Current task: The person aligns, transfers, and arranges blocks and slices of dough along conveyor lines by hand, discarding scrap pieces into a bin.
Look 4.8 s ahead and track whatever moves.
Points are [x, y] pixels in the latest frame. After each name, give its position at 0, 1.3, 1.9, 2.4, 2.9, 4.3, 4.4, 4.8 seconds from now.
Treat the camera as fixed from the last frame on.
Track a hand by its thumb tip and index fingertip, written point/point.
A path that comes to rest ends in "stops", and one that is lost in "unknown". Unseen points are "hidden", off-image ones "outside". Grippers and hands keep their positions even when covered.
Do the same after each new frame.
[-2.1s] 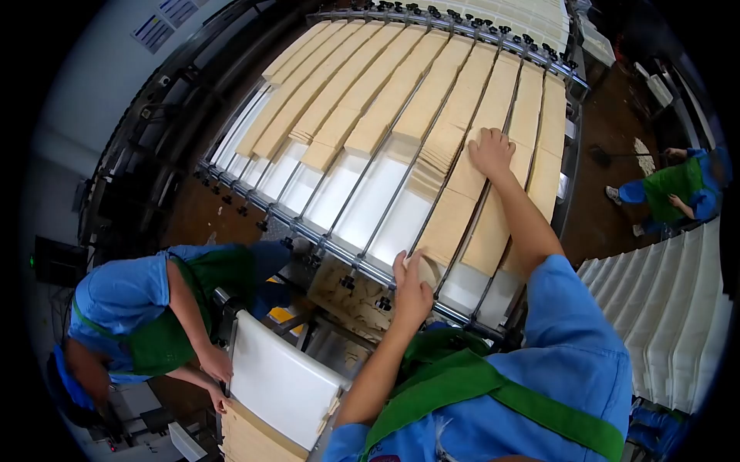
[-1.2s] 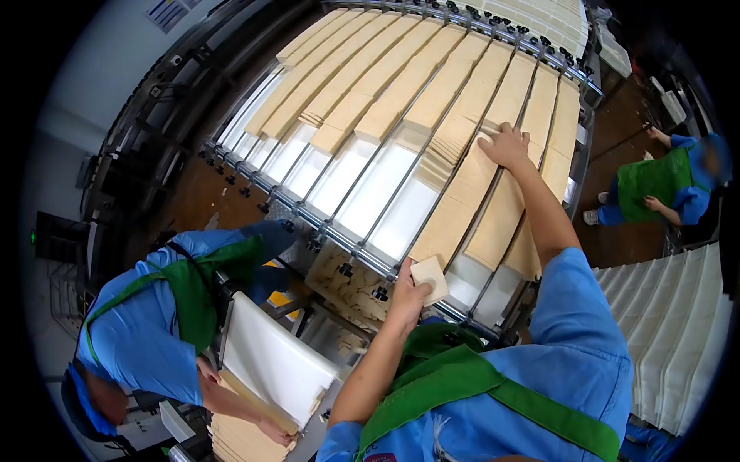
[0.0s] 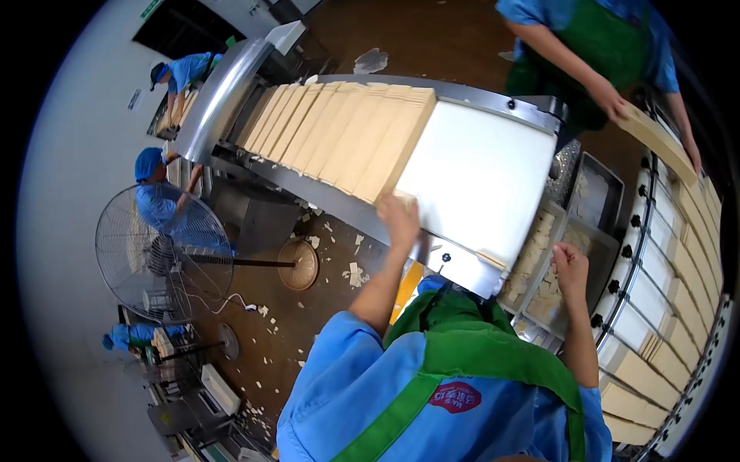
square dough slices: [404, 199] [489, 251] stops
long sliced dough block: [399, 144] [440, 159] [562, 222] [648, 292] [659, 303] [665, 312] stops
left hand: [414, 203]/[390, 188] [418, 204]/[398, 177] [512, 233]/[516, 196] [612, 285]/[639, 256] [633, 292]/[652, 274] [423, 212]/[398, 189] [403, 209]/[374, 191] [419, 208]/[389, 186]
right hand: [556, 248]/[553, 247] [477, 126]/[502, 115] [600, 237]/[619, 241] [663, 301]/[661, 318] [672, 315]/[670, 324] [631, 262]/[644, 253] [599, 240]/[606, 230] [460, 147]/[476, 130]

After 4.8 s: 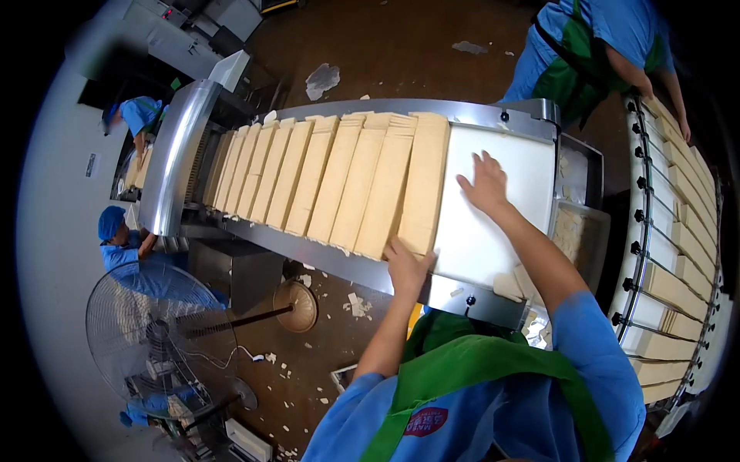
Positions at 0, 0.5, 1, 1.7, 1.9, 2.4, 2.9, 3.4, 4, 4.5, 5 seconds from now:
long sliced dough block: [424, 185] [439, 194] [555, 217] [668, 251] [685, 264] [687, 268] [680, 264] stops
square dough slice: hidden hidden hidden hidden hidden [659, 231] [655, 233] [660, 255] hidden hidden hidden
long sliced dough block: hidden hidden hidden hidden hidden [470, 209] [470, 209] [470, 209] [436, 197] [436, 199] [485, 213]
left hand: [431, 255]/[393, 238] [438, 259]/[403, 237] [505, 252]/[493, 219] [651, 244]/[664, 230] [653, 242]/[669, 221] [603, 272]/[609, 242] [560, 300]/[561, 272] [523, 302]/[522, 282] [430, 262]/[396, 246] [450, 260]/[408, 237] [468, 257]/[441, 228]
right hand: [462, 178]/[475, 155] [441, 142]/[466, 130] [582, 191]/[602, 199] [680, 253]/[686, 264] [669, 240]/[683, 237] [652, 237]/[660, 230] [653, 239]/[660, 237] [666, 262]/[661, 242] [543, 245]/[545, 234] [428, 136]/[442, 114] [512, 162]/[541, 148]

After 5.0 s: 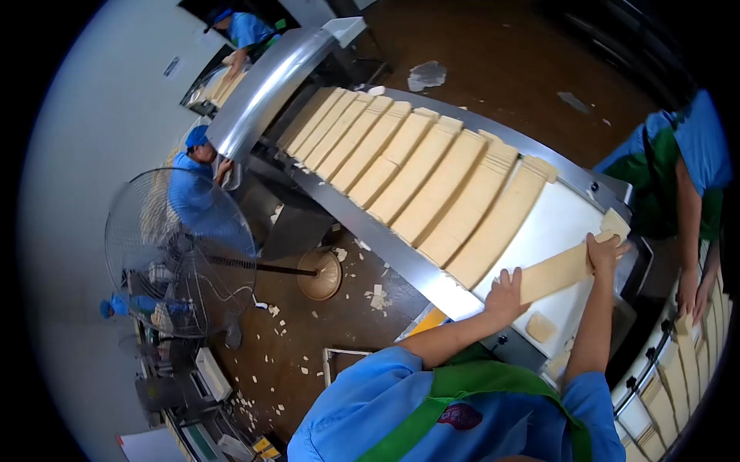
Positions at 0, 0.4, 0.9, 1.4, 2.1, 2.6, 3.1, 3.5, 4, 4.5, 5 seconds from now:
long sliced dough block: [557, 273] [632, 362] [640, 422] [642, 428] stops
dough scraps: hidden hidden [632, 405] hidden hidden [621, 381] hidden hidden hidden hidden hidden
long sliced dough block: hidden hidden hidden hidden hidden [613, 338] [549, 263] [547, 249] [540, 265] [607, 315] outside
left hand: [526, 304]/[515, 269] [581, 353]/[603, 323] [618, 416]/[642, 403] [625, 420]/[643, 411] [633, 411]/[652, 401] [610, 387]/[630, 366] [499, 309]/[476, 286] [511, 309]/[490, 279] [514, 313]/[497, 278] [550, 326]/[560, 291] outside
right hand: [591, 236]/[618, 234] [650, 363]/[654, 380] [651, 422]/[645, 425] [652, 429]/[648, 432] [654, 416]/[660, 424] [633, 416]/[640, 406] [637, 370]/[650, 365] [565, 245]/[583, 229] [564, 212]/[585, 199] [634, 310]/[647, 318] outside

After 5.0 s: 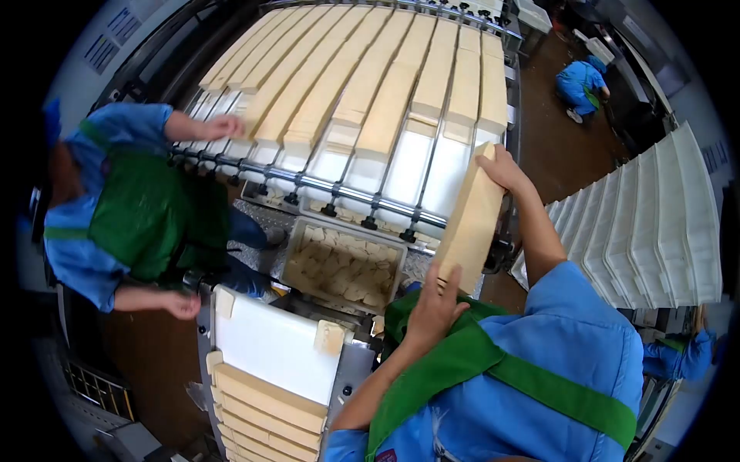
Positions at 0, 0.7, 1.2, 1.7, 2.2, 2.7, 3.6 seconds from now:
long sliced dough block: [472, 217] [496, 153] [475, 162] [460, 182] stops
dough scraps: hidden [463, 239] [351, 277] hidden hidden hidden hidden
square dough slice: hidden hidden [476, 221] [475, 236] [299, 318] hidden hidden
long sliced dough block: hidden hidden hidden [263, 409] [258, 409] [256, 410] [364, 238]
left hand: [464, 304]/[459, 267] [460, 250]/[442, 205] [351, 296]/[311, 286] [331, 363]/[308, 363] [317, 408]/[305, 429] [310, 404]/[298, 422] [362, 314]/[328, 293]
right hand: [477, 156]/[490, 149] [492, 233]/[485, 227] [485, 234]/[478, 229] [485, 226]/[484, 228] [299, 320]/[284, 312] [221, 395]/[206, 379] [393, 171]/[416, 148]

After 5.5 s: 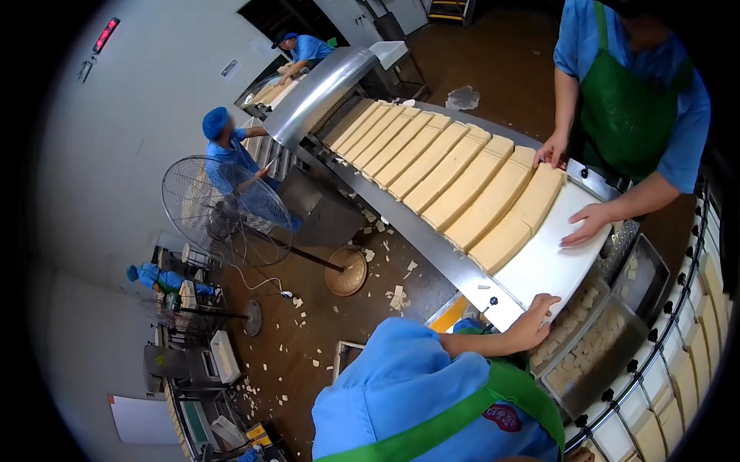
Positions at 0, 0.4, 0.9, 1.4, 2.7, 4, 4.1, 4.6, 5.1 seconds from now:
long sliced dough block: hidden hidden [481, 198] [492, 192] [501, 200] [620, 405] [613, 425] [615, 444] [632, 453]
left hand: [546, 323]/[560, 298] [493, 275]/[495, 253] [463, 256]/[450, 238] [468, 247]/[452, 228] [483, 255]/[467, 228] [586, 389]/[620, 372] [586, 408]/[618, 393] [602, 427]/[626, 421] [611, 393]/[635, 375]

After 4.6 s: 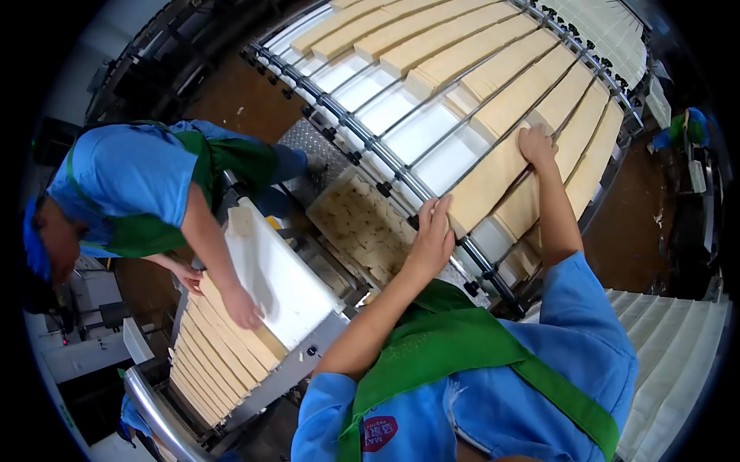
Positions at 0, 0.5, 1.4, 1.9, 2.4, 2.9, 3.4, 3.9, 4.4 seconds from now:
long sliced dough block: [491, 182] [504, 159] [512, 158] [512, 158] [512, 158] [512, 158] [512, 158] hidden hidden
short sliced dough block: hidden hidden [256, 339] [258, 330] [262, 325] [276, 300] [405, 197] [448, 160] [465, 150]
left hand: [451, 232]/[447, 196] [401, 236]/[381, 203] [280, 356]/[261, 373] [278, 348]/[258, 360] [279, 350]/[259, 353] [284, 331]/[256, 321] [382, 243]/[359, 204] [426, 190]/[419, 157] [406, 204]/[397, 172]
right hand: [524, 130]/[534, 131] [468, 211]/[468, 188] [351, 234]/[349, 212] [243, 296]/[234, 277] [237, 330]/[234, 310] [264, 293]/[274, 273] [430, 165]/[448, 159] [465, 133]/[480, 131] [471, 123]/[499, 110]

